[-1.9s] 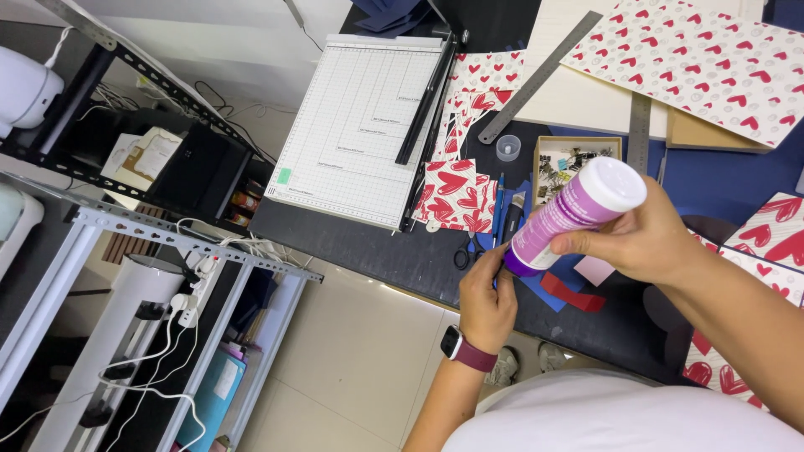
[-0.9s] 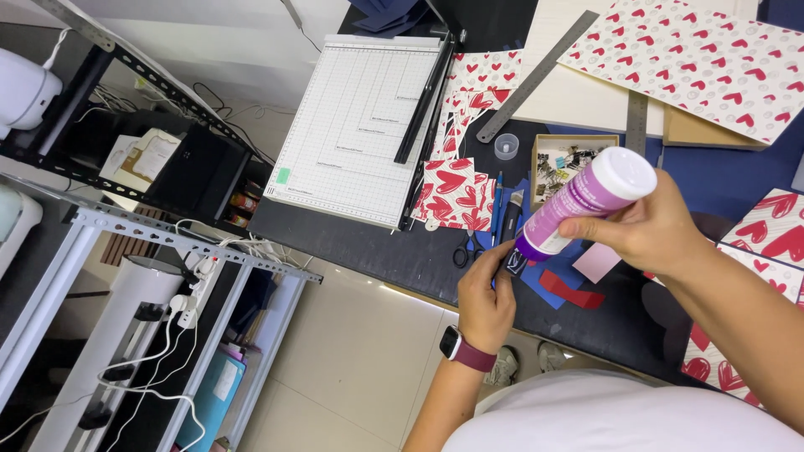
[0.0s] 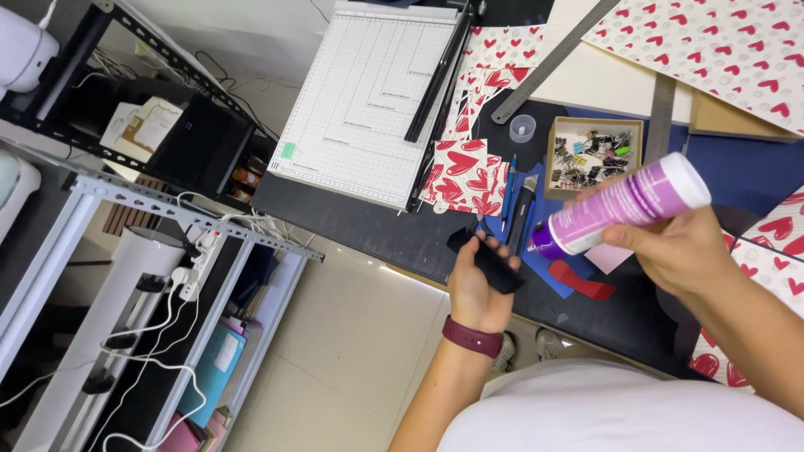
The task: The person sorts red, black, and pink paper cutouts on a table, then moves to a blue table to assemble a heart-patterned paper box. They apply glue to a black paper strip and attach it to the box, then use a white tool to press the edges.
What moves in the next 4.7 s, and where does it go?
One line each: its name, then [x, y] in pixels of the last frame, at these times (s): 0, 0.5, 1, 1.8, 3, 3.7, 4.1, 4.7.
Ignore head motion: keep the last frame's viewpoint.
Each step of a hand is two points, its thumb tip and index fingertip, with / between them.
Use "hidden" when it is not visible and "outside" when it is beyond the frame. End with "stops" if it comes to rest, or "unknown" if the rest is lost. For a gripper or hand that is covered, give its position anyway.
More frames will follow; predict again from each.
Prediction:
purple and white glue bottle: [618, 208] [627, 238] [605, 231] [595, 242] [604, 228] [613, 233] [601, 220] [571, 180]
black paper strip: [489, 262] [485, 255] [483, 245] [480, 244] [484, 247] [502, 260] [507, 261] [514, 267]
left hand: [478, 239]/[480, 238] [477, 236]/[479, 231] [487, 237]/[487, 233] [483, 235]/[483, 229] [486, 236]/[488, 233] [504, 249]/[505, 244] [509, 251]/[506, 246] [514, 259]/[515, 245]
right hand: [607, 236]/[606, 188] [611, 273]/[615, 221] [586, 253]/[617, 218] [574, 262]/[608, 230] [584, 254]/[611, 215] [595, 275]/[581, 222] [584, 259]/[572, 212] [554, 214]/[566, 170]

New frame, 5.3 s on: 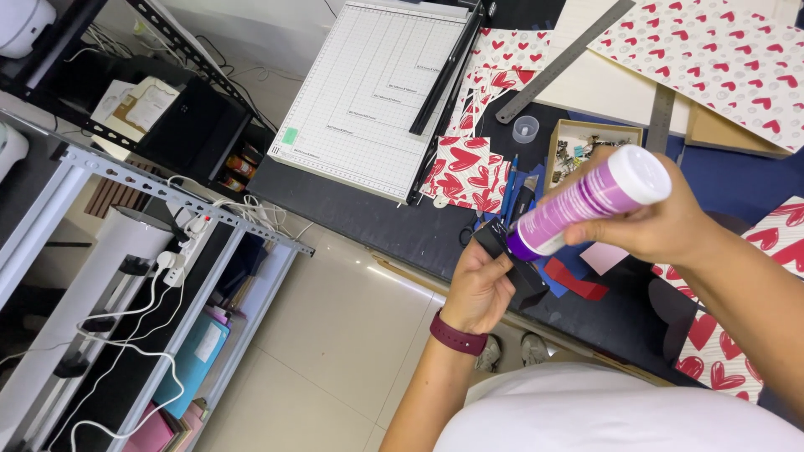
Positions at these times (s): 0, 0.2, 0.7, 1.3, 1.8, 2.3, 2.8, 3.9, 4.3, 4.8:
purple and white glue bottle: [584, 203] [602, 226] [598, 210] [580, 192] [614, 249] [623, 234] [571, 139] [533, 102] stops
black paper strip: [511, 262] [510, 258] [519, 263] [523, 271] [517, 265] [524, 269] [509, 273] [471, 264] [527, 285] [635, 380]
left hand: [515, 252]/[514, 217] [513, 247]/[514, 233] [521, 252]/[518, 225] [522, 259]/[517, 233] [520, 256]/[520, 242] [526, 256]/[525, 244] [511, 261]/[503, 245] [481, 263]/[483, 257] [510, 290]/[522, 278] [612, 353]/[649, 385]
right hand: [566, 242]/[565, 197] [583, 266]/[577, 217] [573, 248]/[576, 200] [556, 226]/[583, 193] [588, 289]/[582, 243] [600, 270]/[607, 227] [559, 155]/[578, 121] [527, 125]/[545, 75] [577, 230]/[559, 246] [681, 347]/[639, 321]

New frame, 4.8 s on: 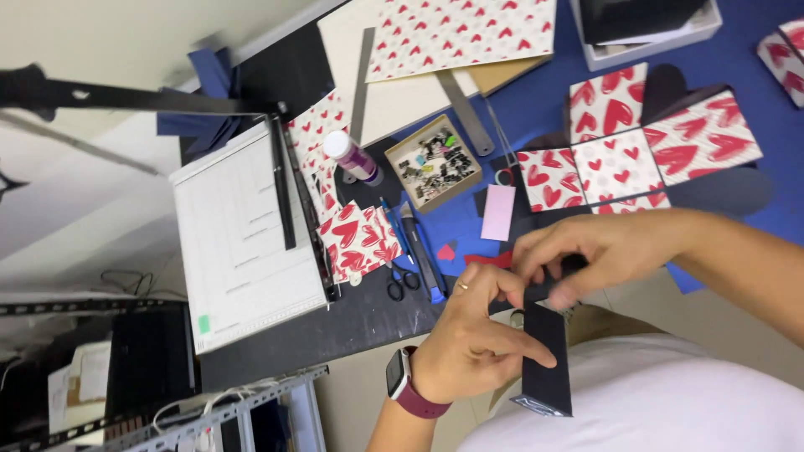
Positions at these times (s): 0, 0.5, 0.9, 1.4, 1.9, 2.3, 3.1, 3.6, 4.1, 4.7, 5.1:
black paper strip: [545, 359] [591, 365] [600, 313] [633, 203] [666, 217] [648, 239] [646, 246] stops
left hand: [522, 342]/[555, 357] [562, 340]/[600, 365] [581, 295]/[621, 309] [595, 202]/[590, 193] [630, 212]/[625, 213] [611, 234]/[610, 236] [609, 244]/[604, 244] stops
right hand: [550, 308]/[516, 304] [605, 317]/[589, 315] [608, 274]/[606, 275] [677, 188]/[673, 200] [712, 195]/[702, 209] [688, 221]/[677, 228] [668, 228]/[666, 229] [665, 229]/[667, 231] stops

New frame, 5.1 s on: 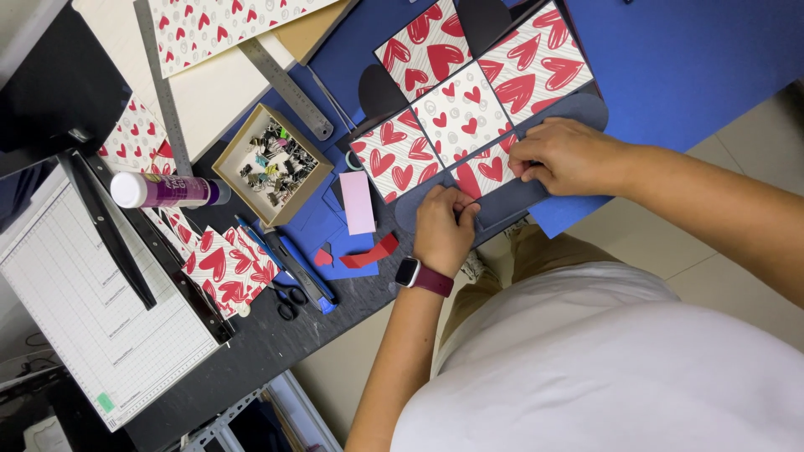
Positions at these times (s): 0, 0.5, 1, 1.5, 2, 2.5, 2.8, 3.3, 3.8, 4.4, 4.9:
black paper strip: [510, 198] [510, 198] [511, 199] [513, 198] [513, 196] [514, 195] [516, 183] [519, 195] [512, 193] [518, 193] [523, 195]
left hand: [476, 206]/[470, 206] [477, 207]/[471, 205] [479, 213]/[488, 213] [493, 215]/[494, 214] [498, 215]/[493, 211] [497, 216]/[500, 204] [501, 215]/[524, 209] [492, 223]/[530, 204] [500, 204]/[516, 196] [497, 208]/[513, 207] [501, 216]/[545, 187]
right hand: [522, 178]/[526, 175] [522, 177]/[527, 174] [525, 175]/[528, 175] [524, 175]/[527, 175] [525, 183]/[529, 177] [541, 192]/[549, 172] [536, 191]/[548, 163] [549, 183]/[556, 178] [543, 192]/[547, 190] [562, 189]/[563, 194] [561, 198]/[575, 196]

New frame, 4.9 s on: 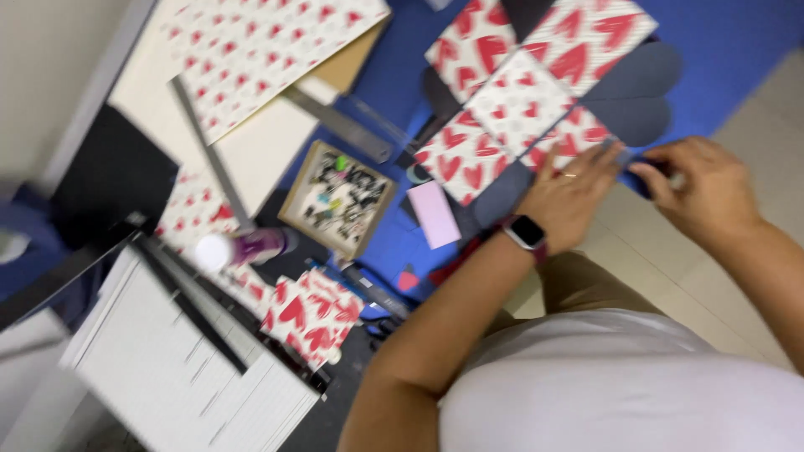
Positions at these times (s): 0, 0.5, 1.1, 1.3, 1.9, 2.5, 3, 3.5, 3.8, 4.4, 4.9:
black paper strip: [599, 172] hidden hidden hidden hidden hidden [591, 164] [582, 171] [589, 172] [586, 165] [583, 167]
white bone folder tool: [333, 355] [333, 355] [333, 355] hidden hidden hidden [311, 328] [655, 105] [647, 154] [625, 143] [631, 157]
pile of heart-patterned paper pieces: [312, 318] [312, 318] [312, 318] [312, 318] [305, 306] [298, 297] [288, 294] [296, 291] stops
left hand: [580, 199]/[622, 158] [595, 202]/[620, 168] [605, 206]/[608, 170] [602, 207]/[609, 180] unknown
right hand: [639, 165]/[653, 159] [495, 191]/[498, 187] [370, 362]/[345, 369] [360, 352]/[332, 354] [352, 347]/[323, 351] [330, 339]/[327, 337] [351, 355]/[334, 344] [653, 119]/[647, 144] [661, 178]/[653, 135] [634, 148]/[621, 147] [644, 167]/[633, 166]

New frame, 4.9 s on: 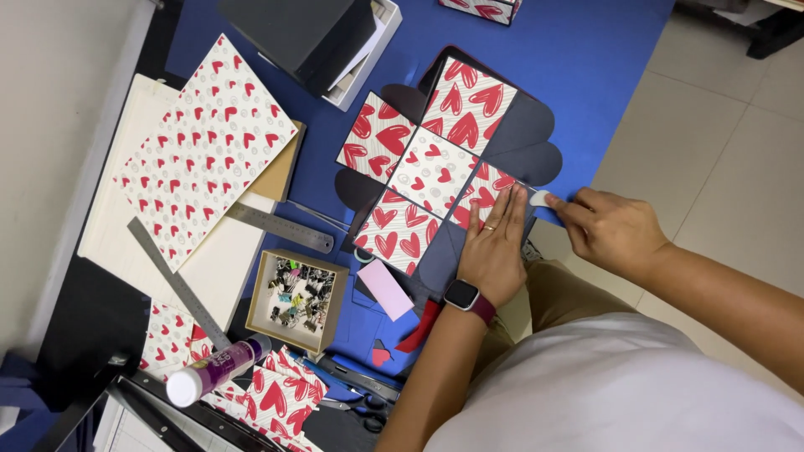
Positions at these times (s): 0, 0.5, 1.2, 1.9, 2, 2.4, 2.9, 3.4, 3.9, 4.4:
white bone folder tool: [548, 202] [561, 190] [544, 214] [566, 179] [566, 178] [545, 237] [513, 244] [516, 246] [531, 245] [501, 241]
left hand: [513, 253]/[521, 192] [511, 256]/[522, 192] [513, 251]/[520, 188] [515, 239]/[512, 191] [512, 236]/[512, 191] [491, 226]/[519, 227] [495, 226]/[512, 220] [490, 228]/[511, 222] [473, 232]/[508, 225] [476, 223]/[509, 222]
right hand: [563, 208]/[555, 208] [561, 186]/[560, 183] [540, 217]/[548, 212] [564, 176]/[571, 176] [562, 176]/[567, 171] [573, 249]/[540, 232] [547, 263]/[518, 249] [551, 270]/[518, 250] [565, 255]/[530, 246] [524, 251]/[507, 249]

